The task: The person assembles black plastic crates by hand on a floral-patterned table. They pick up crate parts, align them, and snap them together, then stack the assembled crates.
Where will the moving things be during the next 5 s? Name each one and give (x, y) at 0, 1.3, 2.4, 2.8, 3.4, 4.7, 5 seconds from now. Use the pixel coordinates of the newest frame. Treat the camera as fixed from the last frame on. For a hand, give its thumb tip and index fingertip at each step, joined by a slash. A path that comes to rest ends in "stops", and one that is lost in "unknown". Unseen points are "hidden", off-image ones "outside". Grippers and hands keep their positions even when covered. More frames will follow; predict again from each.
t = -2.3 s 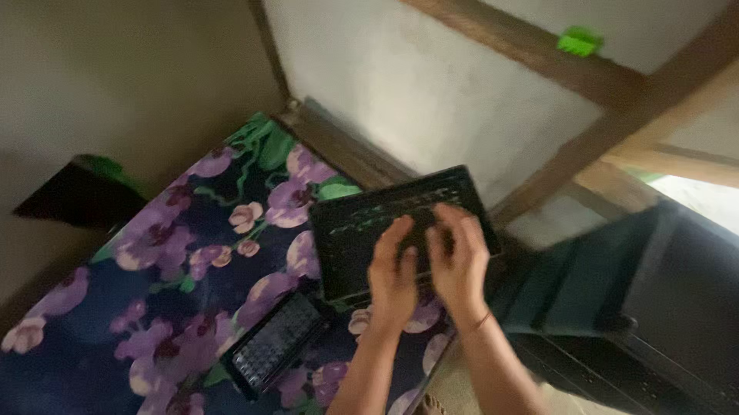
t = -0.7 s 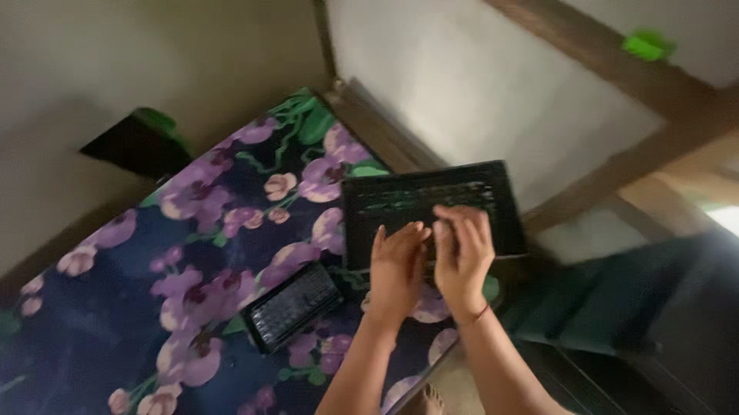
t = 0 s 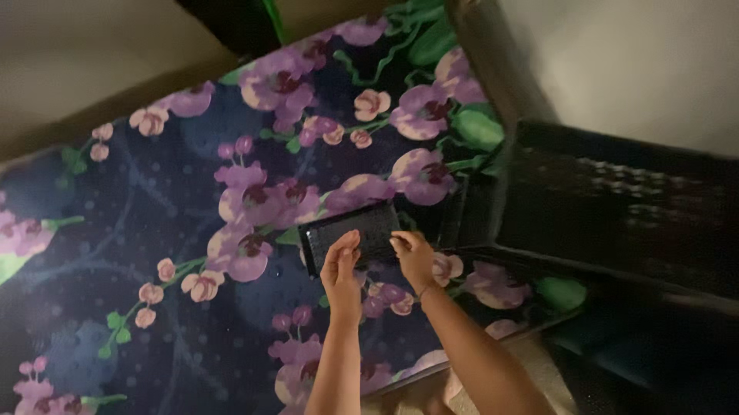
black perforated plastic tray: (629, 207) (629, 207) (692, 218) (715, 199) outside (669, 220) (665, 165)
black tiered rack with upright posts: (473, 219) (473, 219) (549, 249) (534, 226) (537, 231) (474, 262) (490, 233)
left hand: (345, 249)/(351, 236) (402, 233)/(402, 218) (548, 209)/(533, 182) (545, 214)/(544, 201) (589, 227)/(607, 231) (497, 182)/(502, 183) (500, 191)/(497, 179)
right hand: (393, 238)/(394, 233) (408, 247)/(405, 233) (560, 252)/(567, 246) (590, 223)/(615, 233) (619, 213)/(632, 235) (589, 303)/(616, 325) (629, 281)/(660, 292)

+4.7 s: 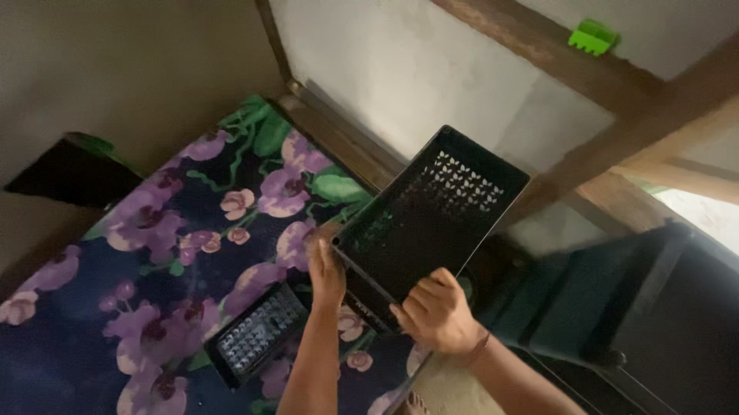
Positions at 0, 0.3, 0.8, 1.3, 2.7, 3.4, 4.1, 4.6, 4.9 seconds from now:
black perforated plastic tray: (430, 219) (412, 183) (446, 190) (447, 187) (414, 178) (438, 185) (460, 201) (436, 170) (433, 171)
black tiered rack with upright posts: (381, 305) (382, 274) (382, 236) (387, 235) (394, 252) (394, 257) (387, 258) (403, 278) (388, 244)
left hand: (324, 240)/(336, 238) (332, 246)/(334, 235) (402, 256)/(407, 260) (419, 264)/(422, 266) (343, 243)/(351, 238) (375, 242)/(385, 240) (406, 270)/(411, 275) (352, 226)/(352, 219) (386, 245)/(391, 252)
right hand: (395, 307)/(416, 314) (415, 276)/(434, 274) (391, 246)/(416, 258) (409, 246)/(433, 259) (429, 224)/(432, 211) (363, 232)/(386, 240) (359, 223)/(395, 217) (384, 240)/(391, 226) (378, 243)/(400, 232)

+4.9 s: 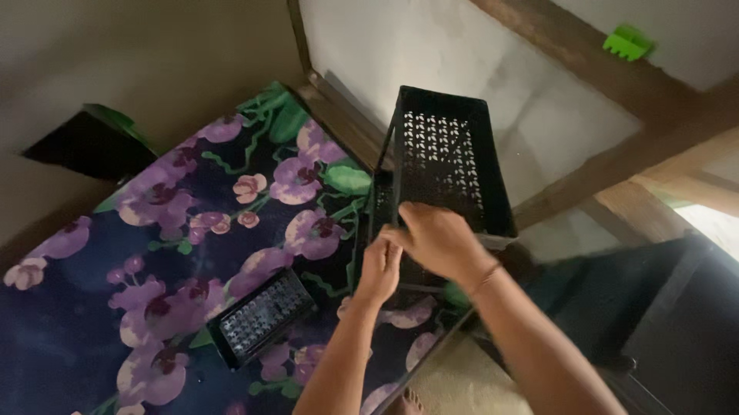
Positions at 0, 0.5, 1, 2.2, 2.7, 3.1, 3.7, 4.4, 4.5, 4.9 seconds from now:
black perforated plastic tray: (450, 166) (458, 176) (468, 163) (410, 186) (424, 209) (425, 208) (414, 206) (418, 188) (423, 194) (435, 195)
black tiered rack with upright posts: (398, 236) (393, 226) (395, 223) (377, 243) (401, 263) (406, 265) (412, 267) (426, 248) (430, 254) (432, 253)
left hand: (397, 236)/(401, 244) (415, 246)/(416, 235) (424, 236)/(429, 222) (428, 285)/(438, 272) (326, 192)/(324, 184) (333, 220)/(335, 224) (320, 252)/(325, 241) (318, 239)/(333, 232) (322, 237)/(340, 238) (357, 241)/(352, 243)
right hand: (390, 234)/(413, 224) (401, 225)/(418, 236) (412, 212)/(432, 222) (405, 265)/(423, 268) (462, 297)/(467, 288) (506, 226)/(523, 211) (503, 207)/(508, 209) (373, 255)/(396, 232) (337, 266)/(354, 253) (337, 245)/(352, 253)

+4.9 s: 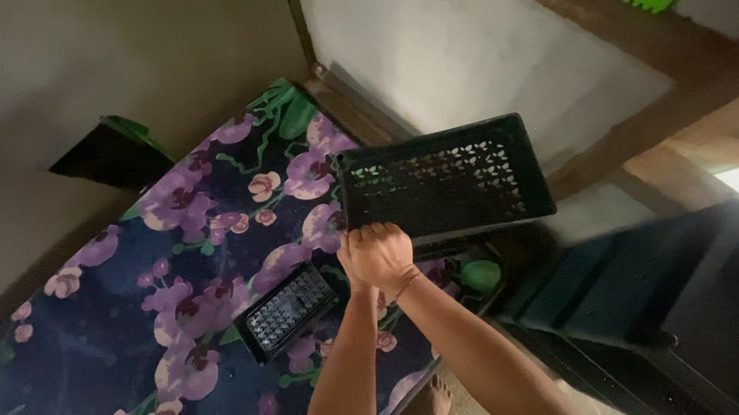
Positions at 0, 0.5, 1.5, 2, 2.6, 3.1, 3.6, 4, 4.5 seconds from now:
black perforated plastic tray: (445, 182) (442, 190) (489, 228) (458, 228) (426, 206) (405, 200) (237, 260) (226, 313) (268, 314)
black tiered rack with upright posts: (445, 242) (441, 247) (390, 263) hidden hidden hidden (423, 221) stops
left hand: (367, 234)/(363, 236) (321, 221)/(341, 222) (373, 200)/(384, 202) (339, 194)/(358, 201) (327, 193)/(322, 185) (310, 225)/(295, 198) (141, 341)/(130, 308) (172, 377)/(152, 366) (229, 359)/(214, 353)
right hand: (347, 239)/(362, 246) (338, 245)/(362, 253) (368, 201)/(392, 211) (343, 219)/(355, 208) (523, 194)/(520, 195) (514, 185)/(518, 176) (352, 239)/(353, 208) (300, 289)/(299, 261) (320, 294)/(318, 275)

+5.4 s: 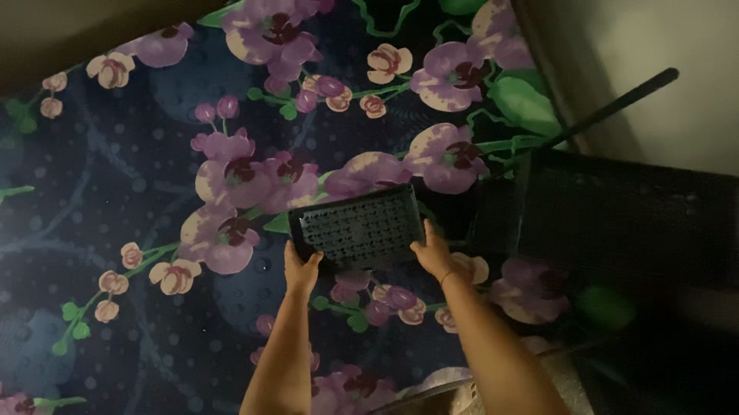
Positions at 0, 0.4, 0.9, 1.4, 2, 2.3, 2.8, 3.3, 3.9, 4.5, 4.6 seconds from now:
black perforated plastic tray: (358, 228) (372, 233) stops
black plastic rod: hidden hidden (536, 256) (590, 236) (550, 237) (554, 243) (542, 234) (534, 216) (534, 228) (546, 224) (540, 224)
left hand: (319, 252)/(288, 239) (390, 253)/(371, 220) (513, 269)/(533, 234) (565, 266)/(571, 237) (538, 270)/(529, 233) (523, 253)/(518, 240) (533, 248)/(529, 231) (536, 247)/(529, 226) (544, 269)/(542, 228) (531, 263)/(532, 237) (531, 262)/(528, 236)
right hand: (413, 243)/(428, 218) (448, 277)/(452, 259) (529, 271)/(541, 259) (580, 254)/(574, 252) (560, 230)/(554, 264) (576, 247)/(560, 256) (548, 219)/(549, 249) (541, 205)/(539, 240) (545, 217)/(539, 254) (553, 223)/(548, 246) (550, 219)/(543, 250)

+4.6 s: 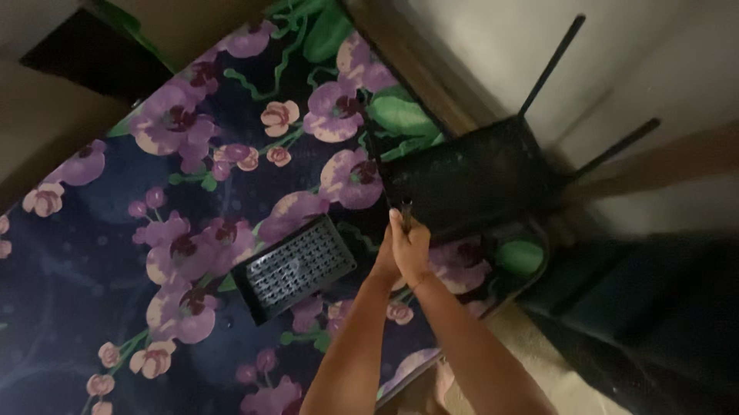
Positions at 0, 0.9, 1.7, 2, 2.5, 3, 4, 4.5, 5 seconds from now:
black tiered rack with upright posts: (468, 180) (468, 180) (445, 198) stops
black plastic rod: (405, 217) (428, 204) (410, 203) (365, 217) (298, 278) (306, 290) hidden hidden hidden
left hand: (420, 247)/(412, 228) (424, 249)/(407, 219) (388, 247)/(384, 225) (373, 248)/(368, 229) (248, 293)/(246, 287) (273, 304)/(264, 305) (287, 274)/(272, 264) (442, 251)/(442, 220) (470, 252)/(493, 218)
right hand: (392, 213)/(402, 238) (405, 206)/(409, 235) (390, 218)/(393, 226) (362, 233)/(364, 232) (321, 277)/(323, 272) (325, 274)/(322, 274) (341, 276)/(339, 266) (494, 250)/(505, 249) (519, 220)/(520, 215)

